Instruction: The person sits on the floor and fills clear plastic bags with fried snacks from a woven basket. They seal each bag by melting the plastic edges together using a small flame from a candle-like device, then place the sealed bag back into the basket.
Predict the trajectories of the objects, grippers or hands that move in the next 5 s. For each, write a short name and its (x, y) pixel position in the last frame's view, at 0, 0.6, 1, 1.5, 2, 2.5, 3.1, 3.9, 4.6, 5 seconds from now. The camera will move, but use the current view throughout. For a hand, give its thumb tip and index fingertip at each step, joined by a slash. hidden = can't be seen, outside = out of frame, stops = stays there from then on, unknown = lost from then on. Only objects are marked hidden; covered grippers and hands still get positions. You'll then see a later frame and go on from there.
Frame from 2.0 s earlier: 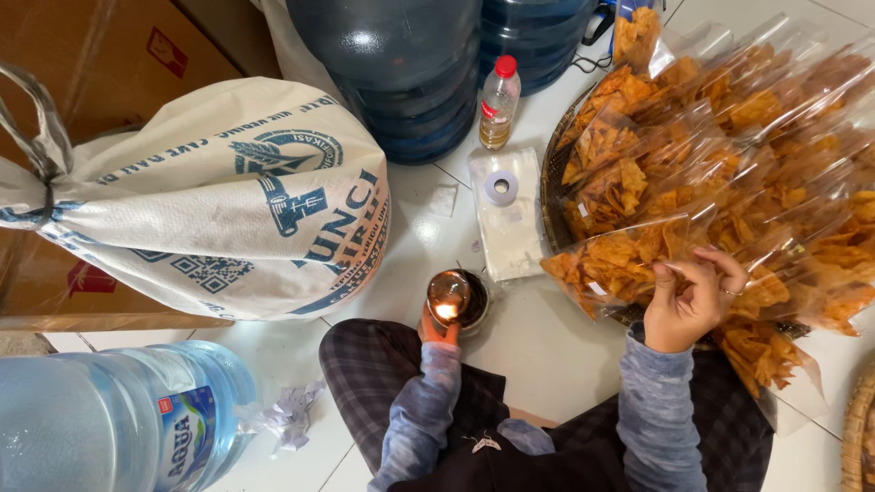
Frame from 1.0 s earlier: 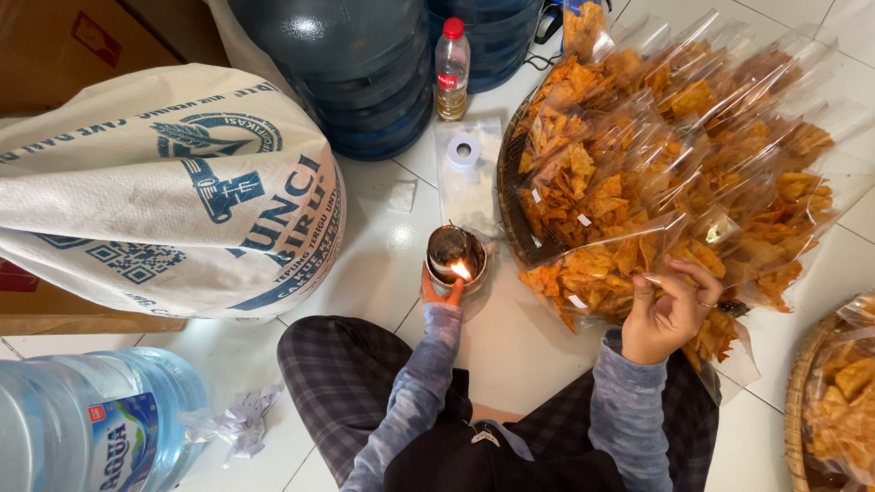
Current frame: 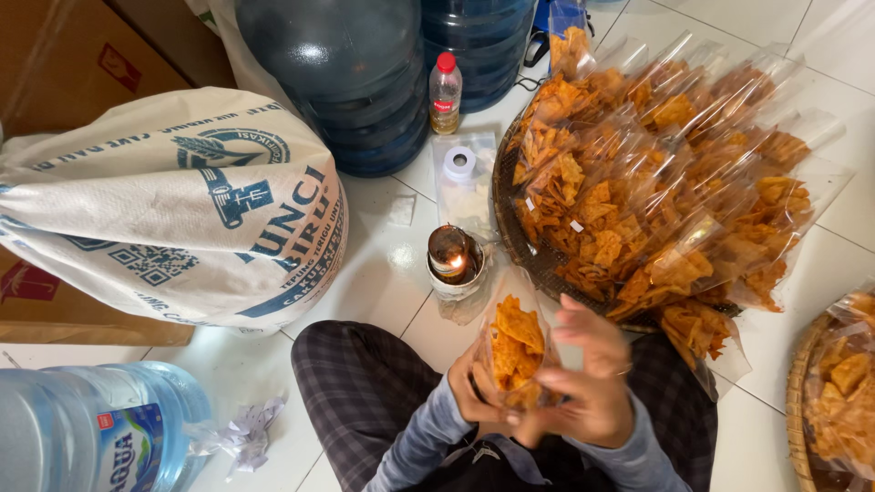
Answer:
clear bag of fried chips: (514, 348) (536, 392) (495, 395) (481, 358) (481, 351) (478, 349) (470, 353) (468, 360) (467, 352) (462, 354)
left hand: (518, 426)/(517, 325) (483, 424)/(498, 360) (498, 418)/(478, 339) (480, 388)/(469, 326) (481, 385)/(466, 325) (479, 380)/(461, 317) (469, 350)/(467, 332) (460, 342)/(464, 335) (438, 322)/(454, 321) (423, 324)/(434, 325)
right hand: (519, 443)/(540, 374) (543, 391)/(522, 331) (490, 435)/(503, 331) (481, 390)/(477, 321) (484, 381)/(478, 324) (481, 386)/(476, 321) (484, 348)/(482, 329) (494, 341)/(484, 326) (508, 315)/(483, 321) (501, 315)/(485, 317)

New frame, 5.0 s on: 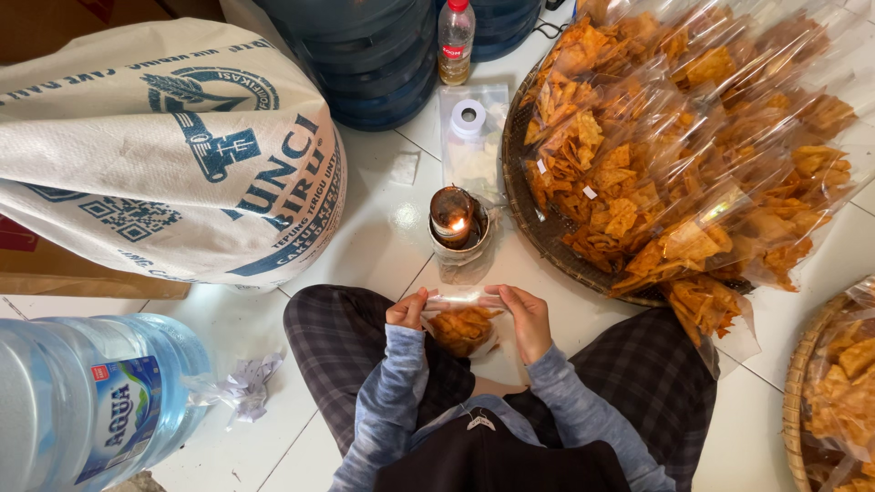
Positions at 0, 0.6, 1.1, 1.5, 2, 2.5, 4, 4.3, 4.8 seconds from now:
clear bag of fried chips: (462, 325) (463, 326) (472, 325) (474, 330) (469, 315) (456, 272) stops
left hand: (423, 292)/(434, 294) (424, 303)/(432, 303) (462, 291)/(462, 282) (472, 296)/(473, 284) (469, 274)/(468, 270) (451, 242)/(449, 238) (449, 239)/(447, 235) (445, 240)/(444, 236) (442, 239)/(440, 236)
right hand: (505, 288)/(489, 290) (506, 304)/(498, 297) (515, 299)/(503, 297) (485, 301)/(485, 287) (482, 276)/(481, 270) (466, 236)/(471, 235) (461, 233)/(467, 231) (462, 233)/(468, 229) (466, 234)/(475, 225)

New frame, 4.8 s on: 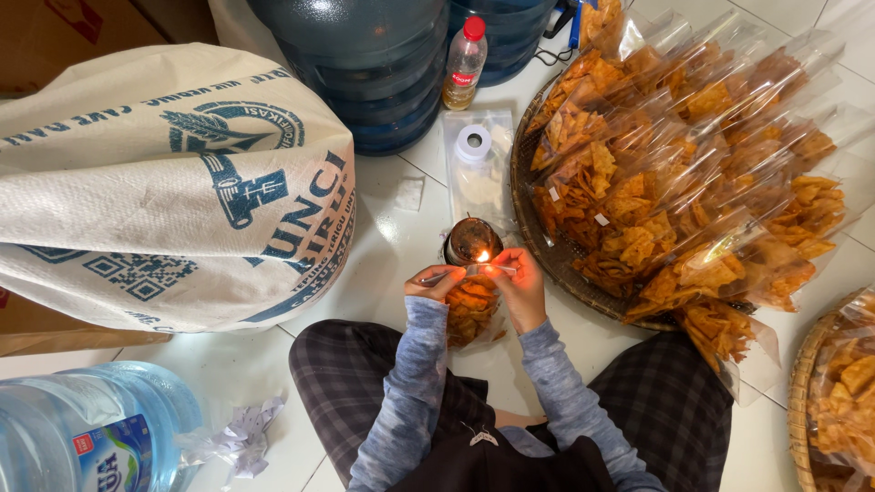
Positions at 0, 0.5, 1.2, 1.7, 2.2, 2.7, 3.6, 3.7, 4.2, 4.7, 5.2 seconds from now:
clear bag of fried chips: (470, 307) (467, 304) (460, 303) (457, 305) (452, 306) (449, 308) (487, 320) (490, 313) (494, 301) stops
left hand: (460, 271)/(456, 268) (454, 272)/(451, 269) (442, 275)/(441, 272) (433, 277)/(435, 275) (426, 278)/(430, 275) (425, 281)/(429, 279) (479, 293)/(477, 290) (479, 289)/(477, 285) (478, 273)/(475, 270) stops
right hand: (491, 269)/(499, 259) (489, 265)/(510, 252) (484, 267)/(506, 253) (485, 266)/(505, 253) (482, 268)/(501, 254) (481, 271)/(499, 258) (548, 292)/(542, 275) (529, 295)/(522, 276) (515, 264)/(513, 267) (516, 259)/(516, 261) (524, 260)/(522, 261)

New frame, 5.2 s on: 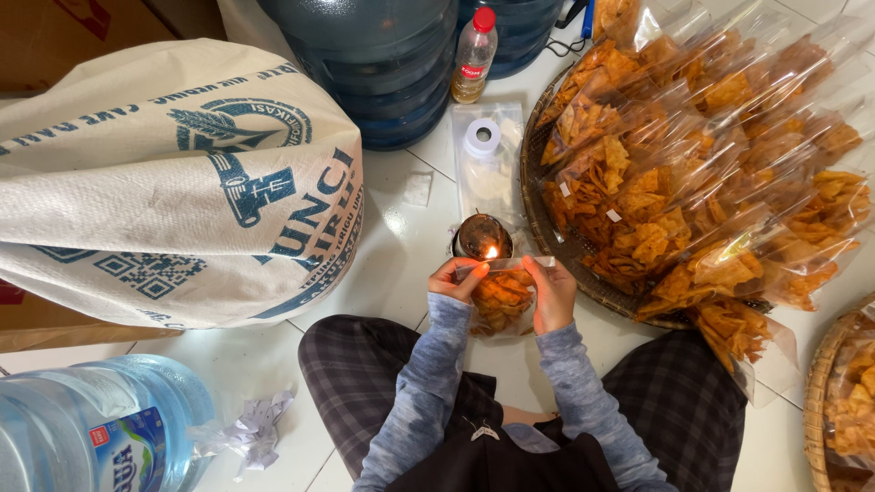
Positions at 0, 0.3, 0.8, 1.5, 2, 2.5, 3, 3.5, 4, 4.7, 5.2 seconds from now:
clear bag of fried chips: (502, 297) (503, 296) (506, 297) (507, 298) (509, 300) (511, 301) (509, 304) (498, 324) (515, 339) hidden hidden
left hand: (484, 267)/(480, 265) (484, 267)/(480, 265) (485, 267)/(481, 265) (483, 266)/(479, 263) (482, 267)/(480, 262) (484, 268)/(482, 264) (484, 267)/(483, 264) (492, 290)/(493, 287) (500, 300)/(498, 299) (514, 335)/(519, 335) (514, 325)/(512, 336)
right hand: (530, 260)/(529, 261) (533, 261)/(532, 262) (540, 262)/(540, 261) (546, 269)/(545, 270) (552, 272)/(550, 275) (557, 276)/(556, 280) (558, 288)/(560, 284) (490, 287)/(497, 280) (574, 350)/(576, 345) outside (868, 422)/outside

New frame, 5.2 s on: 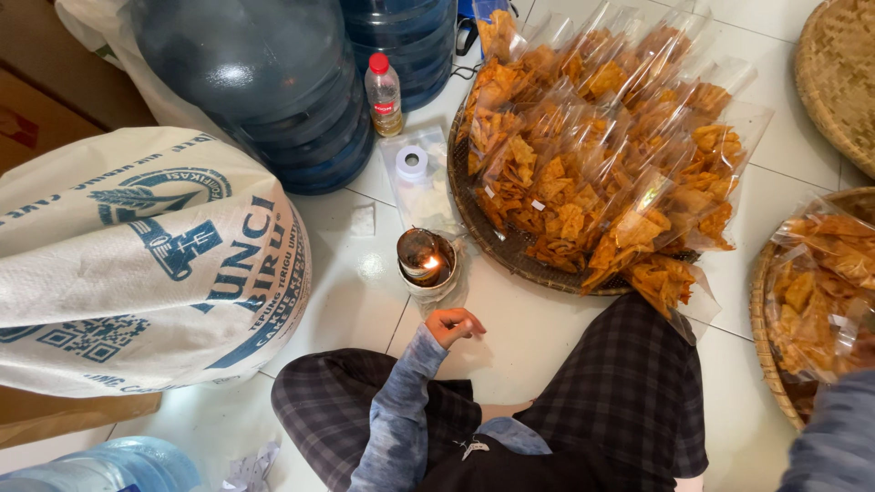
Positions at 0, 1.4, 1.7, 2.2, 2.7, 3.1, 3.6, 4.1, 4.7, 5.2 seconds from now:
clear bag of fried chips: (630, 235) (533, 281) (475, 305) (464, 323) (459, 320) (457, 322) (455, 337) (455, 341) (438, 342) (459, 342)
left hand: (470, 322)/(473, 334) (507, 359)/(473, 284) (500, 342)/(463, 291) (467, 347)/(453, 287) (467, 348)/(448, 294) (472, 346)/(449, 301) (440, 320)/(439, 298) (431, 311)/(446, 314) (387, 313)/(404, 319) (419, 319)/(418, 313)
right hand: (814, 332)/(825, 331) (562, 270)/(564, 265) (447, 320)/(444, 310) (476, 334)/(473, 268) (464, 341)/(457, 290) (462, 338)/(454, 294) (468, 340)/(454, 299) (462, 316)/(449, 303) (468, 308)/(455, 311) (481, 296)/(472, 285)

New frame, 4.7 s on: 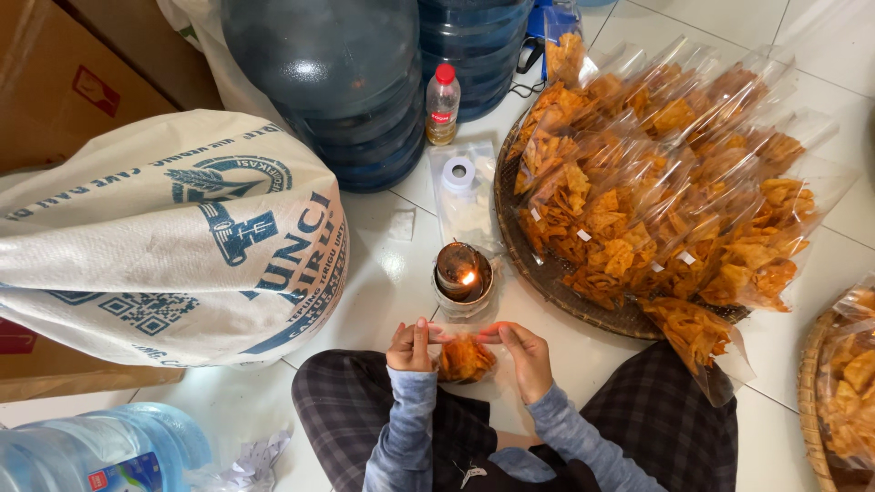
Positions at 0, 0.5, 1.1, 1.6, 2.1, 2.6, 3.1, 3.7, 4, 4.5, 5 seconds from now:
clear bag of fried chips: (466, 357) (487, 360) (479, 336) (483, 337) (483, 338) (479, 339) (473, 331) (474, 326) (472, 324) (469, 320) (463, 319)
left hand: (423, 321)/(437, 329) (453, 331)/(453, 325) (439, 323)/(444, 320) (461, 315)/(461, 300) (477, 316)/(473, 304) (469, 308)/(466, 303) (467, 297)/(463, 293) (462, 286)/(459, 284) (462, 287)/(459, 284) (456, 289)/(453, 286) (450, 292)/(446, 290)
right hand: (505, 329)/(490, 330) (519, 319)/(511, 306) (522, 317)/(513, 309) (523, 314)/(517, 309) (522, 306)/(516, 306) (516, 294)/(510, 296) (482, 292)/(483, 286) (479, 280)/(483, 278) stops

